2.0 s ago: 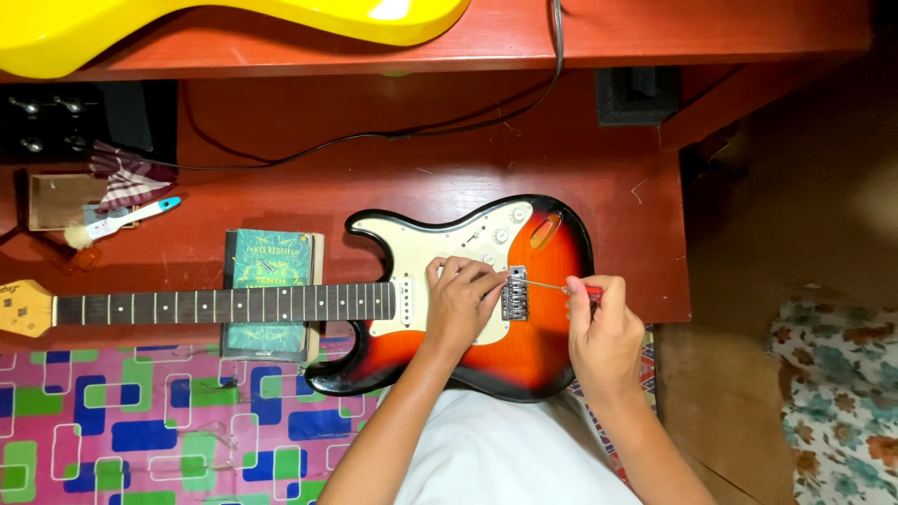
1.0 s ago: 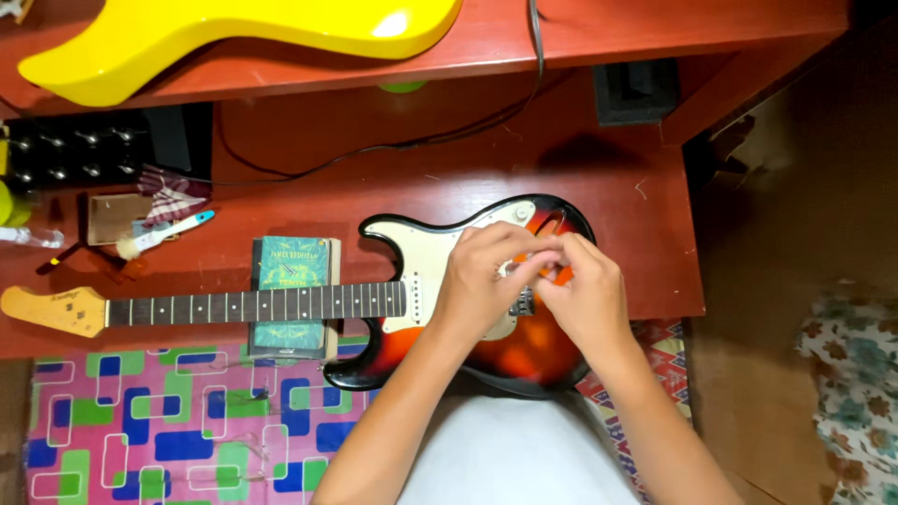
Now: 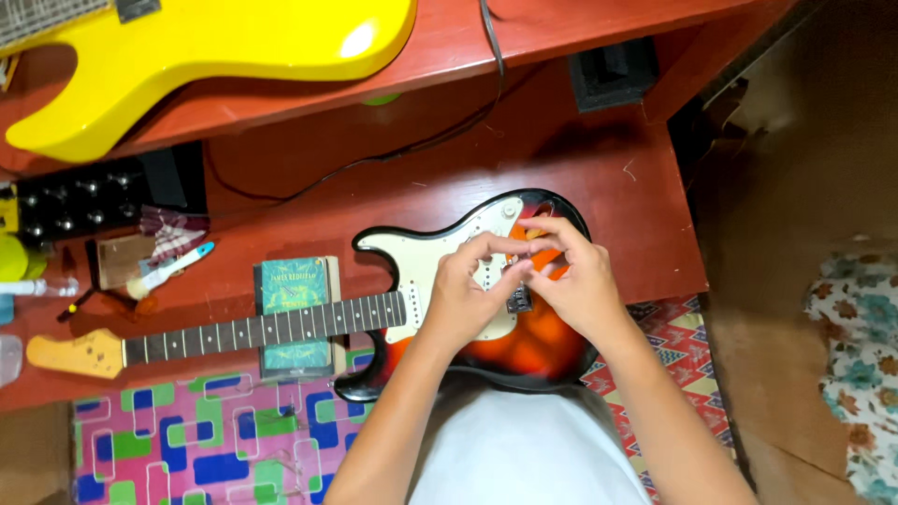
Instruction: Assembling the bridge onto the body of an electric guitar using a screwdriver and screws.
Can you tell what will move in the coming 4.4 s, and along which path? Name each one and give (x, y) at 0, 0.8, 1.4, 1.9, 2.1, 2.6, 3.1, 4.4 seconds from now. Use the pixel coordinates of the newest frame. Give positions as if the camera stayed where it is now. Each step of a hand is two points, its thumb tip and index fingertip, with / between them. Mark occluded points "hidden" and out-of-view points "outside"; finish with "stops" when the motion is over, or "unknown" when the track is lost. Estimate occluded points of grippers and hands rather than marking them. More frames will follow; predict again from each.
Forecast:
red-handled screwdriver: (530, 261) (526, 256) (531, 259) (506, 260) (508, 253) (506, 257) (514, 261) (499, 258)
left hand: (529, 269)/(530, 246) (516, 270)/(529, 263) (519, 272)/(537, 252) (506, 272)/(518, 264) (504, 267)/(524, 247) (513, 270)/(519, 250) (512, 275)/(523, 261) (499, 268)/(508, 267)
right hand: (524, 267)/(523, 227) (518, 261)/(531, 244) (541, 253)/(556, 257) (520, 259)/(534, 254) (520, 260)/(533, 260) (516, 257)/(534, 257) (520, 276)/(525, 254) (510, 268)/(508, 251)

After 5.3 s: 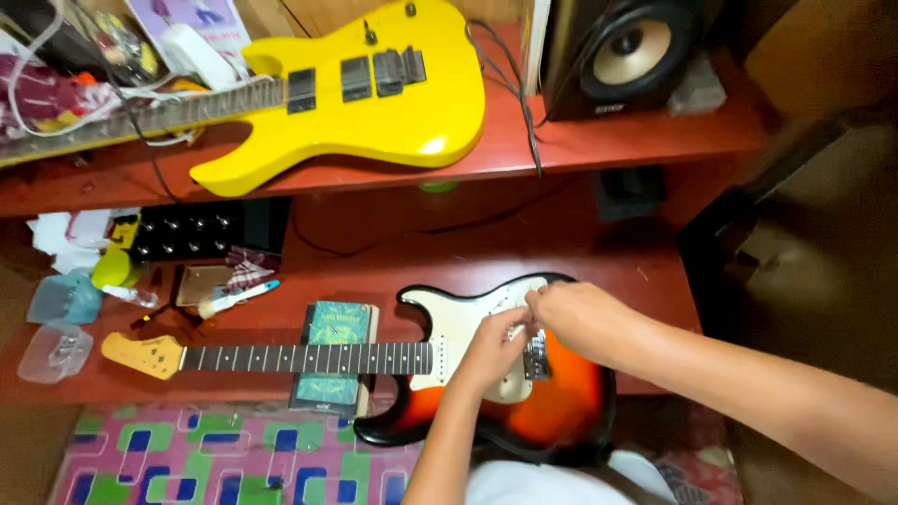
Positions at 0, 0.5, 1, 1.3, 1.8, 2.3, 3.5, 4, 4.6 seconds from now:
red-handled screwdriver: (535, 321) (545, 320) (524, 310) (531, 325) (572, 363) (560, 388) (569, 415) (540, 406) (474, 402)
small metal screw: hidden hidden hidden hidden (300, 310) (300, 310) (300, 310) (290, 313) (386, 357)
left hand: (534, 327)/(544, 327) (544, 328)/(558, 316) (515, 324)/(524, 308) (333, 324)/(349, 313) (318, 330)/(324, 323) (320, 326)/(319, 322) (314, 326)/(310, 323) (307, 325)/(303, 322) (416, 390)/(411, 387)
right hand: (550, 317)/(547, 311) (558, 315)/(554, 309) (522, 316)/(539, 311) (525, 318)/(546, 342) (601, 357)/(599, 400) (586, 383)/(591, 406) (597, 411)/(606, 432) (570, 409)/(578, 416) (459, 399)/(457, 387)

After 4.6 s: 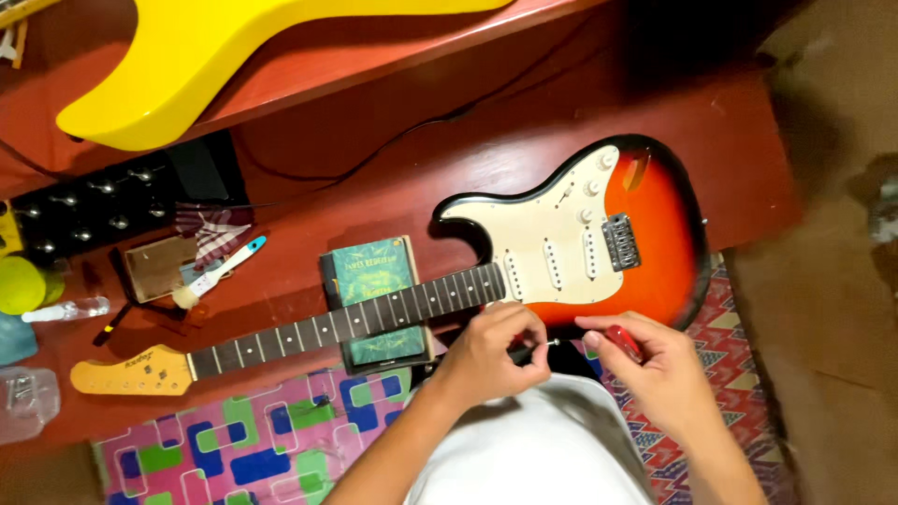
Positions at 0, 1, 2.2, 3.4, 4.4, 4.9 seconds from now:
red-handled screwdriver: (609, 338) (643, 257) (706, 251) (692, 252) (696, 237) (695, 232)
small metal screw: (540, 345) (641, 267) (642, 254) (651, 254) hidden hidden
left hand: (538, 346)/(536, 347) (620, 276)/(609, 259) (620, 267)/(619, 263) (618, 266)/(619, 261) (714, 253)/(714, 233) (710, 246)/(709, 215)
right hand: (590, 340)/(576, 323) (638, 267)/(628, 261) (713, 235)/(693, 262) (676, 259)/(670, 259) (675, 253)/(674, 245) (686, 258)/(671, 221)

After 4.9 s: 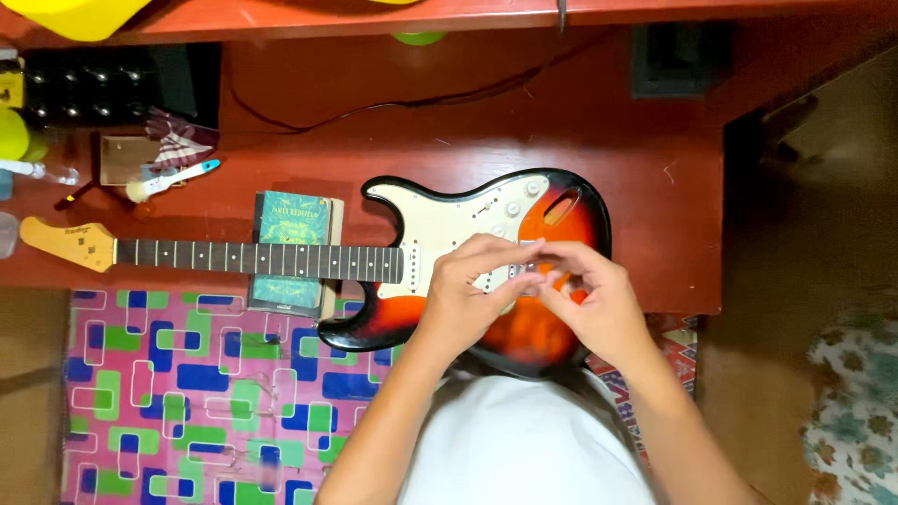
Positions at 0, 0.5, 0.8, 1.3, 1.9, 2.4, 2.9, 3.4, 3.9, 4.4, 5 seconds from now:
red-handled screwdriver: (542, 265) (540, 270) (544, 275) (543, 266) (542, 273) (537, 278) (534, 273) (519, 276) stops
left hand: (537, 279)/(541, 249) (537, 282)/(545, 257) (528, 290)/(549, 266) (532, 294)/(537, 256) (532, 288)/(543, 274) (533, 286)/(550, 278) (525, 290)/(537, 278) (521, 287)/(535, 274) (525, 288)/(538, 273) (522, 278)/(533, 270) (523, 291)/(536, 270)
right hand: (540, 290)/(535, 250) (548, 289)/(530, 268) (544, 281)/(552, 275) (537, 279)/(552, 271) (534, 284)/(556, 274) (550, 300)/(552, 281) (536, 293)/(549, 274) (540, 292)/(539, 285) (546, 285)/(550, 282) (534, 275)/(538, 280) (542, 274)/(553, 277)

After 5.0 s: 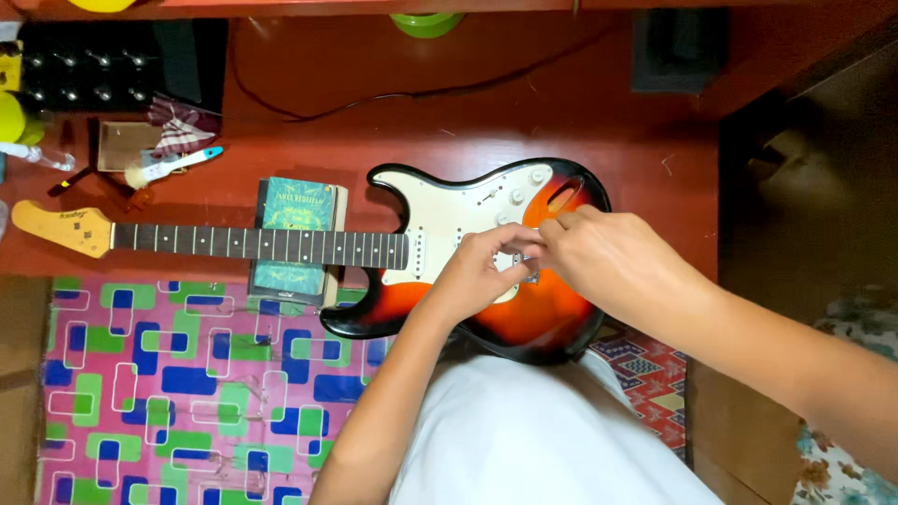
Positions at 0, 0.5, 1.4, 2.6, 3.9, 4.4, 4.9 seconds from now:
red-handled screwdriver: (536, 251) (537, 253) (544, 252) (542, 269) (549, 248) (528, 249) (578, 236)
small metal screw: hidden hidden hidden (296, 202) (523, 241) (511, 241) (515, 231)
left hand: (535, 268)/(548, 247) (542, 272)/(550, 247) (545, 269)/(559, 243) (278, 211)/(309, 196) (520, 246)/(523, 243) (505, 243)/(504, 240) (512, 245)/(513, 241)
right hand: (555, 251)/(566, 253) (567, 255)/(567, 256) (568, 253)/(578, 255) (542, 271)/(559, 271) (532, 252)/(527, 243) (525, 254)/(519, 250) (604, 220)/(576, 232)

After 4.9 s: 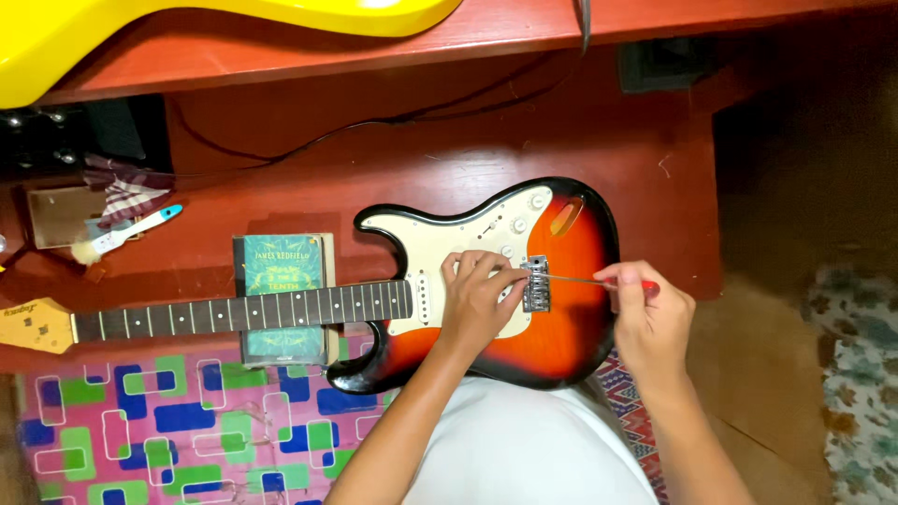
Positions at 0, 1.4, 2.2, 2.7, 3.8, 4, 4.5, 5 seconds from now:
red-handled screwdriver: (600, 283) (579, 299) (595, 282) (581, 272) (566, 272) (572, 269) (563, 274) (558, 267)
left hand: (523, 283)/(524, 279) (523, 281)/(526, 279) (601, 292)/(608, 274) (565, 282)/(580, 261) (560, 285)/(559, 277) (564, 284)/(581, 261) (562, 291)/(572, 301) (555, 278)/(570, 273)
right hand: (628, 267)/(597, 277) (563, 305)/(556, 291) (575, 283)/(567, 270) (611, 283)/(590, 287) (576, 278)/(593, 266) (587, 283)/(597, 278) (568, 274)/(589, 276) (573, 285)/(573, 266)

